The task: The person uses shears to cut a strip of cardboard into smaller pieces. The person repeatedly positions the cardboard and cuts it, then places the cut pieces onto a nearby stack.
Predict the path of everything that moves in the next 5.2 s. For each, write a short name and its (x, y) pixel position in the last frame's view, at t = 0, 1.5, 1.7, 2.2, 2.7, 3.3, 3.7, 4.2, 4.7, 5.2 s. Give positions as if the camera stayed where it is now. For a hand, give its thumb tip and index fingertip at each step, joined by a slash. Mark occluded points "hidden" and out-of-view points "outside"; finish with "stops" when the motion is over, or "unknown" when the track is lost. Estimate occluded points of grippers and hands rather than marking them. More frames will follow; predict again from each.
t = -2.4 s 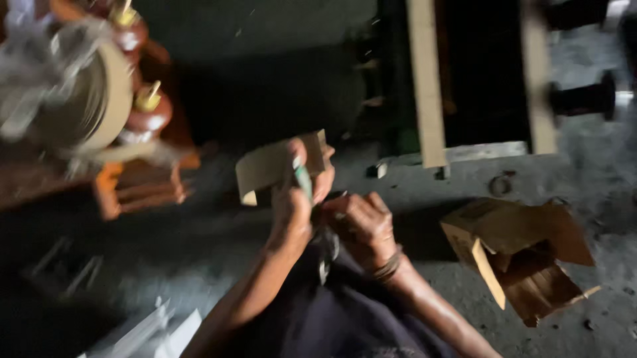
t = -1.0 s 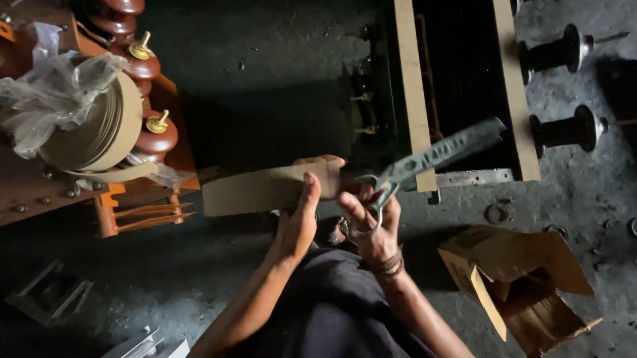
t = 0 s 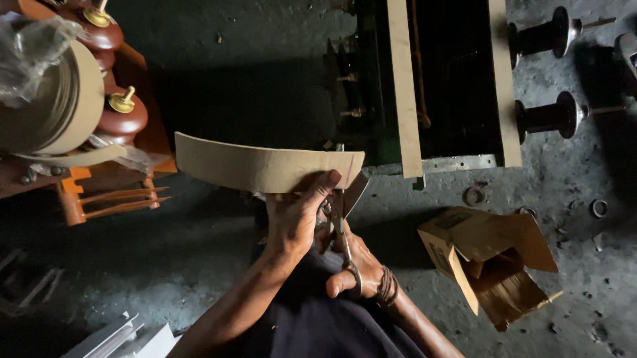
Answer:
curved tan cardboard strip: (267, 169) (282, 166) (289, 153) (296, 134) (315, 114) (302, 100) (289, 95) (268, 118) (282, 141) (289, 134)
large metal shears: (340, 214) (345, 206) (343, 213) (354, 214) (345, 220) (336, 211) (341, 202) (331, 205) (338, 199) (333, 207)
left hand: (335, 179)/(331, 173) (333, 176)/(331, 171) (327, 164)/(329, 166) (329, 169)/(332, 170) (339, 185)/(318, 182) (326, 184)/(326, 181) (324, 168)/(324, 159) (316, 148)/(312, 142) (324, 166)/(329, 165) (321, 154)/(325, 152)
right hand: (331, 295)/(322, 211) (324, 253)/(326, 231) (341, 280)/(316, 228) (358, 295)/(345, 240) (330, 289)/(329, 220) (326, 269)/(328, 232) (315, 262)/(334, 231) (326, 285)/(307, 223) (324, 263)/(317, 218) (336, 269)/(314, 224)

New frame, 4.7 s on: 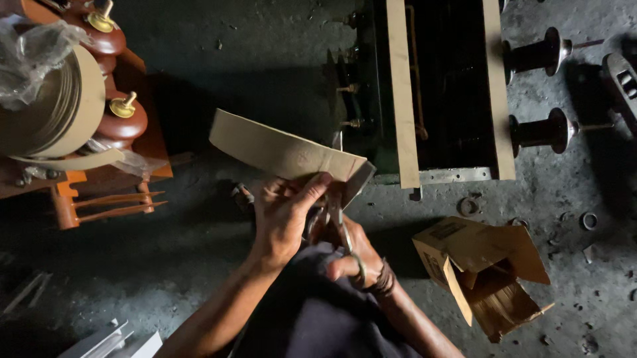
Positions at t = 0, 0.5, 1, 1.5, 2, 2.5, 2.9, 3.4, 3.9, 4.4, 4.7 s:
curved tan cardboard strip: (284, 152) (291, 145) (341, 179) (331, 177) (294, 157) (290, 161) (287, 166) (290, 176) (283, 143) (306, 131) (316, 135)
large metal shears: (337, 211) (332, 218) (416, 143) (395, 151) (365, 192) (341, 217) (342, 221) (342, 220) (367, 202) (345, 233) (341, 238)
left hand: (325, 178)/(329, 177) (322, 167)/(326, 164) (339, 236)/(335, 236) (326, 239)/(337, 237) (324, 186)/(320, 164) (339, 179)/(337, 175) (338, 188)/(336, 184) (338, 197)/(335, 197) (310, 168)/(315, 180) (329, 176)/(326, 174) (336, 182)/(330, 178)
right hand: (323, 276)/(316, 229) (334, 281)/(312, 234) (357, 184)/(362, 168) (350, 176)/(350, 169) (351, 283)/(338, 209) (309, 292)/(313, 230) (321, 303)/(320, 252) (324, 280)/(324, 239) (361, 274)/(337, 226) (343, 303)/(333, 250) (336, 318)/(326, 249)

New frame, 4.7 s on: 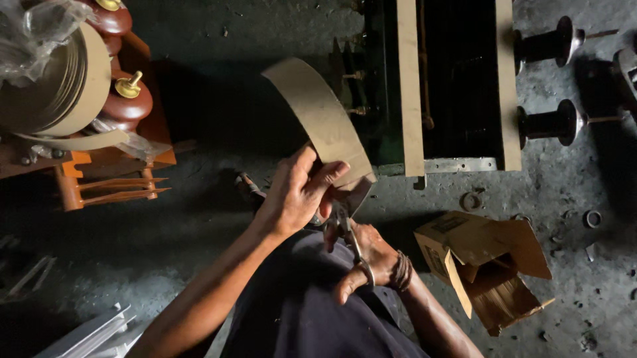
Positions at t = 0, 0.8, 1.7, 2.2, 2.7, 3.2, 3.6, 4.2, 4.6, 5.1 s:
curved tan cardboard strip: (324, 117) (317, 106) (304, 129) (376, 159) (311, 142) (233, 110) (156, 107) (73, 104) (61, 91) (54, 87)
large metal shears: (346, 224) (341, 215) (373, 190) (436, 140) (345, 117) (287, 92) (227, 58) (174, 149) (123, 172) (109, 162)
left hand: (343, 166)/(337, 162) (338, 166)/(337, 166) (338, 152)/(337, 159) (374, 213)/(368, 208) (303, 200)/(319, 177) (175, 174)/(161, 153) (120, 171)/(122, 159) (58, 169)/(57, 166) (51, 157)/(52, 153) (46, 144)/(47, 142)
right hand: (339, 302)/(331, 235) (327, 280)/(324, 233) (351, 260)/(345, 202) (398, 186)/(387, 175) (320, 164)/(328, 137) (242, 116)/(236, 106) (196, 92)/(187, 74) (169, 162)/(179, 164) (126, 202)/(140, 194) (111, 197)/(133, 180)

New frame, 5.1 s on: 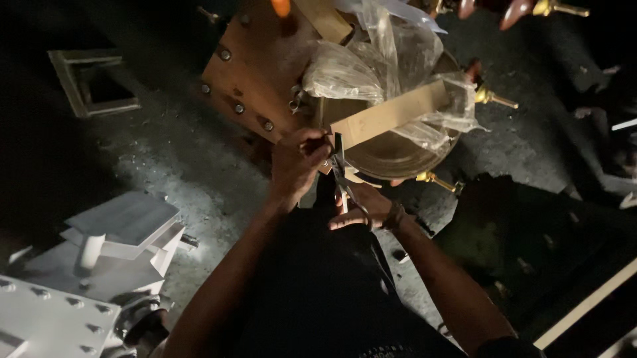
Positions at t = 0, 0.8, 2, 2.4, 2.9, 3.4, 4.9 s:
curved tan cardboard strip: (388, 115) (384, 111) (383, 117) (375, 145) (388, 150) (391, 150) (377, 135)
large metal shears: (340, 179) (335, 179) (334, 186) (356, 242) (331, 237) (334, 232) (339, 214)
left hand: (331, 146)/(327, 136) (321, 141)/(318, 132) (315, 151)/(315, 145) (329, 183)/(329, 179) (343, 202)/(340, 197) (353, 195)/(342, 184) (343, 189)/(337, 184)
right hand: (332, 228)/(336, 200) (324, 218)/(322, 181) (327, 227)/(321, 175) (331, 276)/(341, 253) (309, 269)/(310, 247) (296, 255)/(311, 251) (314, 236)/(321, 231)

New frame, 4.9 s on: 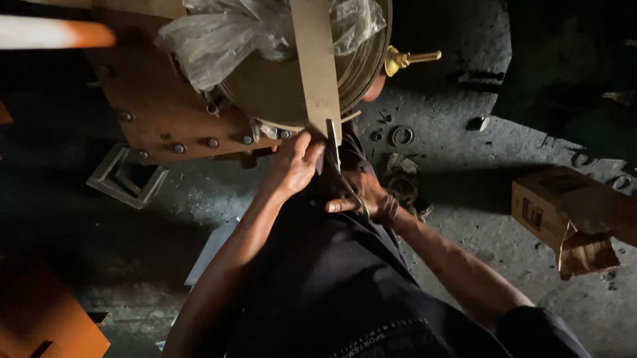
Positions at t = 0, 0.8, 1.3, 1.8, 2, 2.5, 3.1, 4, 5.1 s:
curved tan cardboard strip: (317, 60) (294, 54) (281, 44) (281, 40) (282, 39) (283, 35) (283, 38) (303, 71) (406, 85)
large metal shears: (337, 169) (341, 189) (304, 152) (299, 154) (300, 150) (303, 147) (303, 146) (358, 76) (464, 115)
left hand: (324, 143)/(317, 141) (286, 128)/(283, 130) (258, 129)/(260, 126) (255, 136)/(269, 144) (255, 136)/(267, 146) (268, 135)/(279, 145) (270, 138)/(281, 142) (287, 122)/(303, 116) (395, 46)/(401, 20)
right hand: (323, 210)/(336, 193) (338, 235)/(329, 198) (324, 200)/(305, 164) (325, 205)/(314, 177) (328, 201)/(329, 171) (320, 189)/(332, 165) (317, 187)/(331, 168) (314, 137)/(315, 112) (411, 161)/(422, 143)

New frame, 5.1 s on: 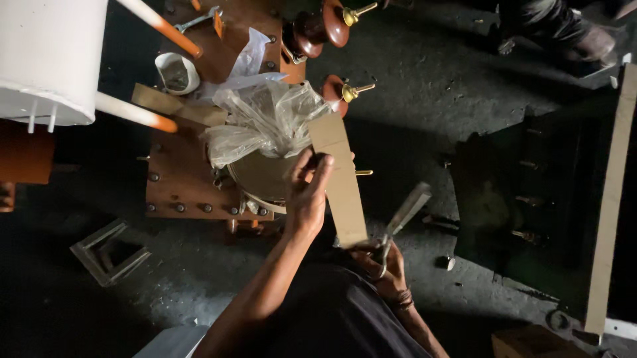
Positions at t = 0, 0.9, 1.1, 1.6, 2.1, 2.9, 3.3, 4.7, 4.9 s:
curved tan cardboard strip: (338, 181) (329, 212) (323, 217) (322, 218) (321, 227) (325, 255) (322, 262) (321, 273) (322, 278)
large metal shears: (396, 225) (360, 244) (354, 247) (349, 247) (349, 254) (357, 274) (355, 276) (361, 270) (396, 261)
left hand: (331, 159)/(337, 149) (339, 208)/(332, 202) (342, 205)/(328, 204) (339, 198)/(330, 201) (339, 215)/(334, 212) (348, 240)/(343, 236) (344, 249)/(340, 247) (355, 266)/(352, 257) (350, 268)/(348, 260)
right hand: (358, 254)/(368, 242) (368, 304)/(357, 268) (363, 310)/(349, 281) (351, 304)/(345, 281) (350, 311)/(339, 274) (352, 323)/(356, 298) (351, 322)/(358, 302) (337, 319)/(352, 301) (343, 313)/(351, 278)

